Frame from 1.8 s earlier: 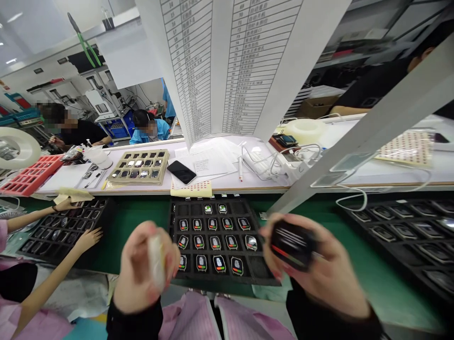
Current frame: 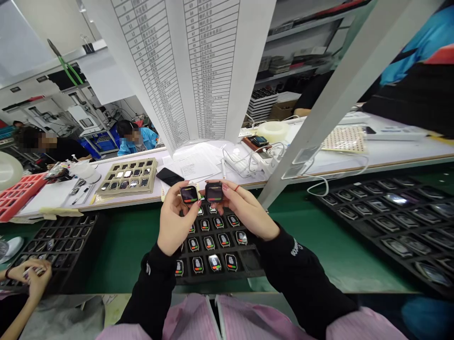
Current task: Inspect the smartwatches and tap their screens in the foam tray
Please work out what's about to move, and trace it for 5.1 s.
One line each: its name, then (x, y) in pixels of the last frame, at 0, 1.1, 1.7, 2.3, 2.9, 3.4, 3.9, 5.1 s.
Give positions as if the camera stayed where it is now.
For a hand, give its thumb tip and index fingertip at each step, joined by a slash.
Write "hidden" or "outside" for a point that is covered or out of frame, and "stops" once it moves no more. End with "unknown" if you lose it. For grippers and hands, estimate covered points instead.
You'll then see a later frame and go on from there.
pale-cased smartwatch: (189, 195) (191, 196) (195, 200) (194, 197) (187, 199) (183, 200) (187, 202) (181, 210)
black smartwatch: (214, 192) (215, 195) (217, 199) (217, 192) (212, 194) (210, 197) (211, 198) (247, 248)
left hand: (200, 202)/(189, 183) (199, 202)/(191, 184) (202, 208)/(195, 189) (202, 205)/(193, 183) (195, 207)/(186, 184) (191, 207)/(183, 186) (193, 211)/(187, 190) (187, 215)/(182, 207)
right hand: (221, 185)/(206, 181) (218, 204)/(207, 183) (220, 207)/(208, 187) (222, 190)/(210, 182) (217, 191)/(204, 184) (214, 194)/(203, 189) (215, 195)/(205, 190) (239, 252)/(244, 237)

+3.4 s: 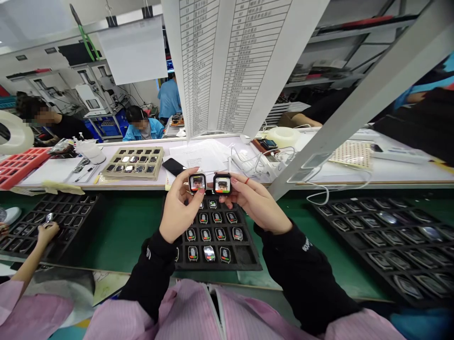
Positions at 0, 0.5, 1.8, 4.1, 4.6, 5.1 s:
pale-cased smartwatch: (197, 182) (201, 185) (183, 199) (189, 203) stops
black smartwatch: (222, 184) (223, 186) (243, 242) (231, 240) (234, 241) (234, 231)
left hand: (205, 190)/(198, 169) (207, 194)/(202, 174) (187, 205)/(183, 197) (95, 205)/(95, 203) unknown
right hand: (229, 180)/(216, 175) (230, 182)/(217, 178) (235, 243)/(241, 231) unknown

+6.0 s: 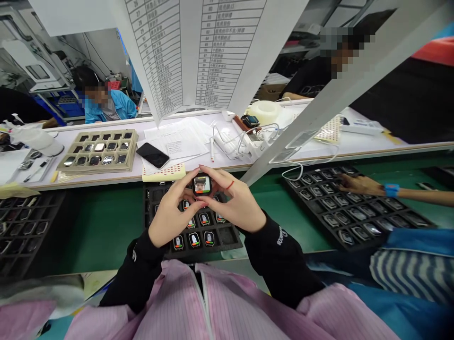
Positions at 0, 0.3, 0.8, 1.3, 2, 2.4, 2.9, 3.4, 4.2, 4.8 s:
black smartwatch: (202, 184) (195, 193) (194, 195) (198, 203) (167, 148) (167, 145) (148, 144) (130, 160) (111, 162) (94, 163)
clear protective screen film: hidden hidden (194, 194) (200, 203) (221, 224) (225, 227) (218, 233) (210, 235) (199, 234) (196, 237)
left hand: (205, 201)/(198, 169) (201, 205)/(194, 178) (201, 208)/(191, 182) (202, 218)/(200, 191) (177, 163)/(166, 135) (180, 161)/(166, 130) (163, 160)/(142, 128) (143, 169)/(123, 148) (119, 172)/(95, 148) (107, 181)/(59, 148)
right hand: (202, 194)/(195, 166) (205, 206)/(197, 173) (204, 204)/(203, 200) (211, 205)/(208, 209) (232, 226)/(225, 220) (229, 230)/(225, 223) (220, 234)/(215, 228) (214, 237)/(210, 230) (201, 237)/(198, 232) (199, 241)/(196, 235)

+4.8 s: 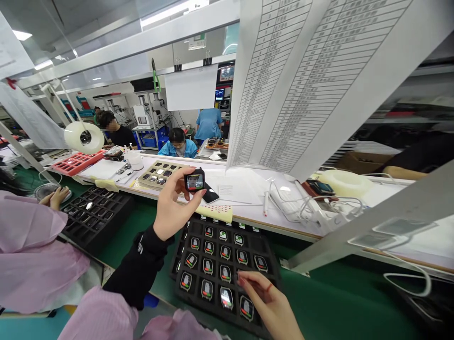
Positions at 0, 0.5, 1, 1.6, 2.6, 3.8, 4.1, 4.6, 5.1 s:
black smartwatch: (194, 180) (196, 186) (208, 210) (225, 243) (227, 251) (231, 249) (230, 249) (229, 249) (218, 242)
clear protective screen film: (238, 277) (236, 277) (246, 265) (240, 246) (229, 248) (232, 247) (230, 247) (229, 248) hidden
left hand: (204, 192)/(195, 170) (204, 198)/(196, 175) (214, 222)/(208, 199) (230, 256)/(221, 228) (232, 265)/(226, 233) (235, 263)/(232, 233) (237, 264)/(231, 234) (229, 256)/(234, 234) (215, 252)/(218, 225)
right hand: (241, 281)/(238, 276) (238, 280)/(235, 276) (250, 263)/(246, 257) (246, 241)/(246, 247) (237, 245)/(237, 252) (240, 243)/(239, 248) (238, 243)/(239, 249) (233, 240)/(221, 243) (234, 250)/(225, 236)

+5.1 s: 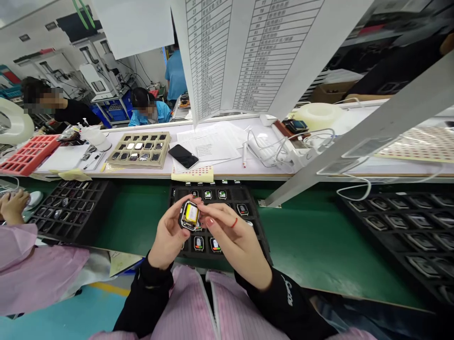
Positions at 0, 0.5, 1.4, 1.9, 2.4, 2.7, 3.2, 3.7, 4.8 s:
black smartwatch: (190, 215) (188, 220) (187, 221) (184, 226) (186, 225) (189, 222) (205, 222) (210, 221) (236, 239)
clear protective screen film: hidden hidden hidden hidden hidden hidden (205, 222) (210, 221) (236, 239)
left hand: (187, 229)/(190, 196) (181, 232)/(188, 201) (174, 216)/(196, 208) (176, 219)/(196, 211) (178, 218)/(196, 212) (187, 225)/(190, 206) (206, 230)/(208, 208) (204, 228)/(212, 209) (216, 248)/(215, 217)
right hand: (208, 220)/(196, 208) (202, 227)/(194, 213) (197, 222)/(191, 222) (193, 224)/(187, 227) (196, 223)/(190, 227) (210, 209)/(201, 209) (210, 219)/(199, 213) (211, 229)/(203, 209) (233, 247)/(231, 229)

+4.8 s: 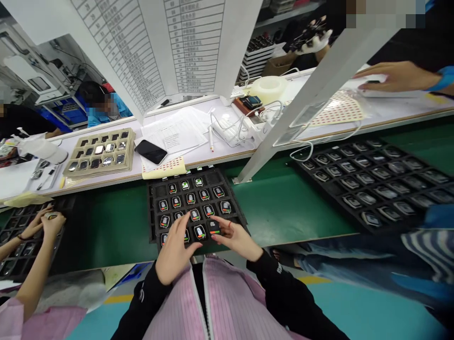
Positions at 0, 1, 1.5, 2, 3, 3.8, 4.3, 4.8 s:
black smartwatch: (214, 228) (232, 225) hidden hidden hidden hidden hidden hidden
clear protective screen film: (214, 228) (232, 225) hidden hidden hidden hidden hidden hidden
gold-rimmed smartwatch: (185, 185) (185, 185) (185, 185) (186, 186) (188, 196) (182, 216) stops
gold-rimmed smartwatch: (199, 181) (199, 181) (197, 181) (198, 181) (205, 195) (196, 213) stops
left hand: (197, 242)/(190, 212) (174, 202)/(173, 195) (187, 187)/(182, 179) (191, 188)/(185, 179) (193, 200)/(187, 190) (181, 222)/(177, 208) (178, 217)/(179, 209) (184, 219)/(181, 211)
right hand: (212, 236)/(209, 217) (217, 191)/(215, 188) (196, 179)/(200, 178) (194, 179)/(198, 178) (208, 187)/(205, 191) (192, 215)/(189, 208) (196, 215)/(192, 209) (195, 219)/(191, 206)

